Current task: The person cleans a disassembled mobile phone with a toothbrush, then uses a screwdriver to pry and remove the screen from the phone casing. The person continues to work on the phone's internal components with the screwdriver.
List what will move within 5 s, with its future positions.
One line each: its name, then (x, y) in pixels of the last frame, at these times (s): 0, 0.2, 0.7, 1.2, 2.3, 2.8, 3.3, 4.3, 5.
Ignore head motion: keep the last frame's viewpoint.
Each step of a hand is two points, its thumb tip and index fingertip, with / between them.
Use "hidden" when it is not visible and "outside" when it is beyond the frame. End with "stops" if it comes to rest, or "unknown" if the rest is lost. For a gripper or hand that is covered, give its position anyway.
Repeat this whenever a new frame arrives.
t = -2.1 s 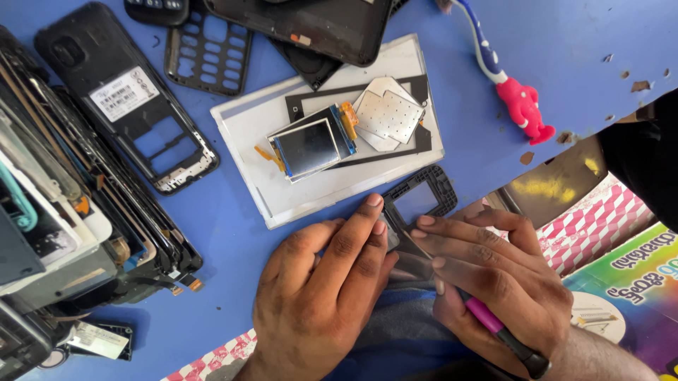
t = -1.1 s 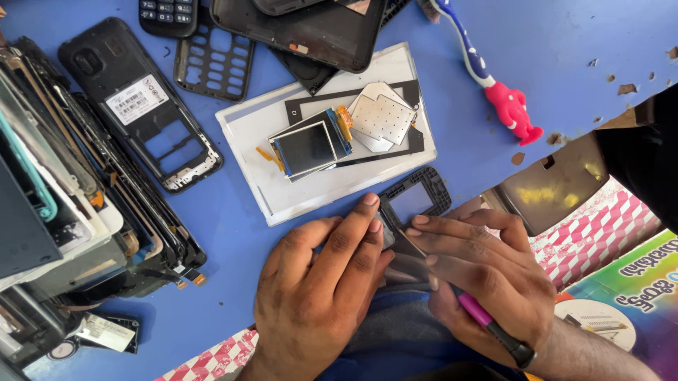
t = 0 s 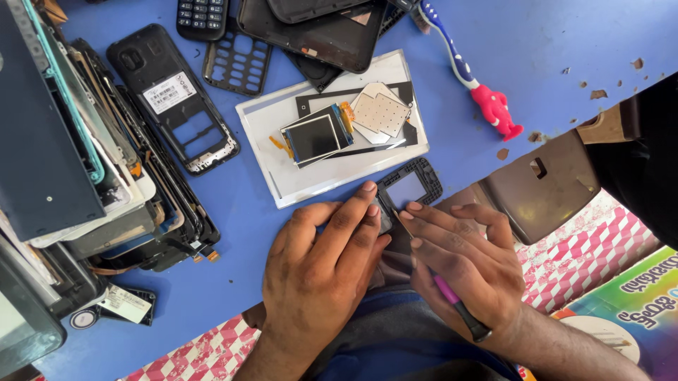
pink and black screwdriver: (445, 289) (448, 285) (444, 289) (436, 286) (463, 276) (459, 262) (453, 253) (440, 236) (454, 245)
black phone front casing with keypad: (390, 199) (390, 199) (390, 199) (391, 201) (391, 200) (388, 198) (348, 205) (372, 188) (383, 186)
left hand: (385, 236)/(374, 213) (385, 238)/(374, 210) (387, 240)/(375, 211) (388, 243)/(375, 216) (386, 241)/(373, 214) (382, 246)/(372, 217) (339, 267)/(323, 245) (370, 229)/(358, 200) (381, 226)/(367, 197)
right hand: (415, 249)/(421, 248) (416, 251)/(423, 245) (414, 249)/(421, 246) (406, 244)/(417, 243) (426, 246)/(435, 240) (425, 237)/(432, 225) (347, 186)/(336, 174) (405, 216)/(410, 206) (414, 224)/(418, 208)

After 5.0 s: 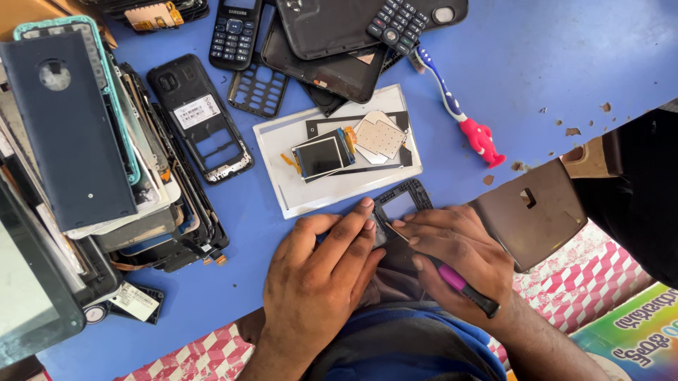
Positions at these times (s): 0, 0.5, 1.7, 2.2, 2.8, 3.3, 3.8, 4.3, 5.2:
pink and black screwdriver: (448, 274) (444, 272) (449, 272) (444, 269) (446, 267) (461, 273) (451, 271) (463, 271) (463, 269)
right hand: (412, 252)/(416, 238) (410, 247)/(415, 238) (414, 249)/(419, 240) (412, 250)/(416, 239) (411, 247)/(418, 236) (427, 253)/(432, 246) (420, 256)/(426, 242) (427, 250)/(431, 244) (428, 250)/(430, 242)

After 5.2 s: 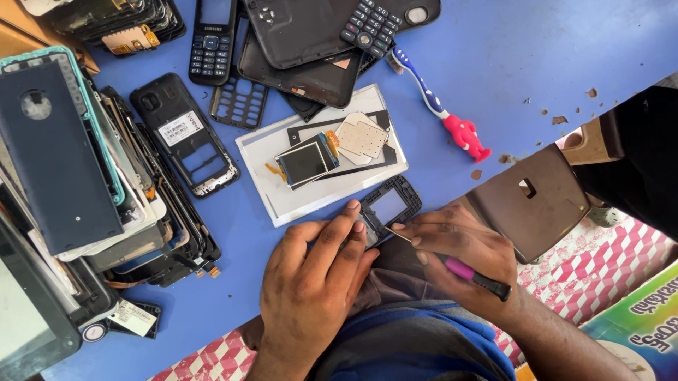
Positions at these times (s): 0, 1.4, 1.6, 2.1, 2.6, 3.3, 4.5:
pink and black screwdriver: (453, 266) (439, 272) (449, 272) (448, 267) (451, 265) (448, 271) (445, 274)

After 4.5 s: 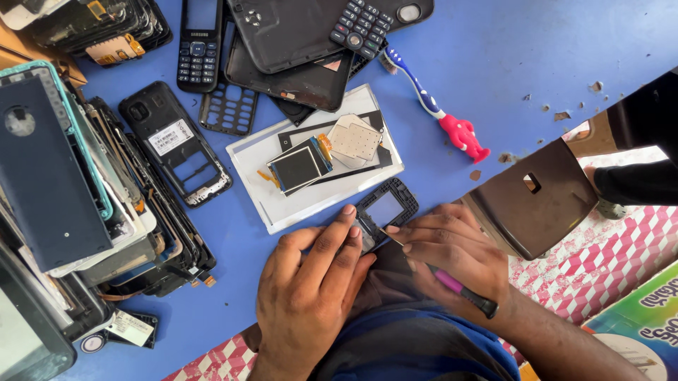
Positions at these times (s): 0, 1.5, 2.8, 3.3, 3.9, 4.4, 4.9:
pink and black screwdriver: (444, 278) (446, 270) (444, 275) (449, 271) (496, 266) (553, 219) (474, 204)
black phone front casing with keypad: (369, 219) (367, 221) hidden (370, 223) (374, 228) (381, 233) (383, 230)
right hand: (406, 253)/(413, 248) (409, 251)/(414, 244) (407, 256)/(410, 246) (409, 253)/(414, 245) (461, 263)/(462, 241) (537, 263)/(498, 179) (445, 221)/(426, 183)

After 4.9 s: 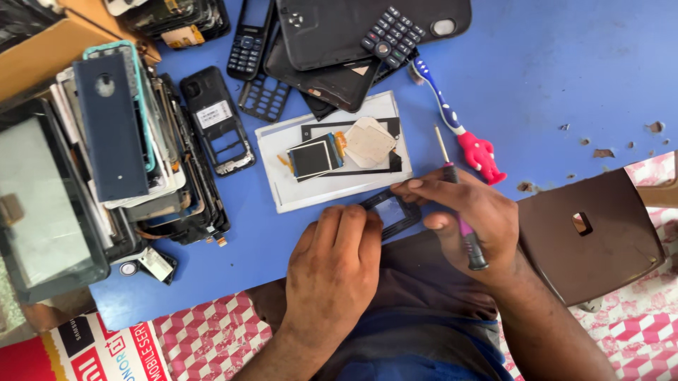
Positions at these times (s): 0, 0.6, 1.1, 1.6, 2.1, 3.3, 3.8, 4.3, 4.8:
pink and black screwdriver: (462, 210) (464, 203) (443, 218) (404, 225) (388, 227) (403, 216) (394, 208) (417, 218) (429, 234)
black phone front casing with keypad: (375, 220) (375, 219) (365, 223) (360, 219) (352, 209) (359, 208) (357, 208) (360, 209) (355, 214)
left hand: (369, 233)/(367, 219) (335, 220)/(329, 220) (252, 373)/(242, 360) (323, 306)/(302, 266) (346, 252)/(335, 204) (349, 250)/(341, 211) (348, 250)/(339, 216) stops
right hand: (427, 219)/(422, 183) (428, 195)/(422, 180) (400, 224)/(407, 214) (371, 235)/(373, 222) (368, 234)/(363, 219) (371, 219)/(376, 210) (367, 210)/(372, 208) (384, 222)/(387, 214) (391, 227)/(399, 227)

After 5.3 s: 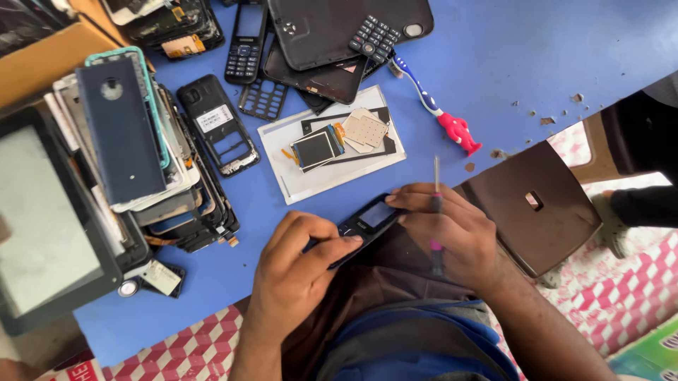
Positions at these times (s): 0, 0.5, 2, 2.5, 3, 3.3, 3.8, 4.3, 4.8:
pink and black screwdriver: (436, 224) (449, 242) hidden (488, 212) (436, 232) (419, 244) (416, 243) (428, 230) (459, 231)
black phone front casing with keypad: (358, 228) (379, 261) hidden (282, 247) (366, 212) (380, 216) (378, 215) (366, 209) (364, 207)
white rectangular panel with small screen parts: (332, 145) (332, 145) (332, 145) (332, 145) (332, 145) (332, 145) (321, 145) (312, 128) (312, 128)
left hand: (338, 251)/(354, 236) (362, 278)/(356, 268) (333, 226)/(321, 218) (291, 271)/(257, 251) (360, 232)/(337, 205) (373, 239)/(354, 208) (375, 240)/(353, 200) (382, 248)/(352, 203) (386, 264)/(345, 185)
right hand: (409, 224)/(415, 217) (421, 247)/(422, 242) (226, 304)/(225, 301) (521, 217)/(474, 196) (403, 256)/(401, 217) (388, 269)/(385, 232) (385, 267)/(386, 231) (392, 257)/(391, 214) (446, 230)/(424, 214)

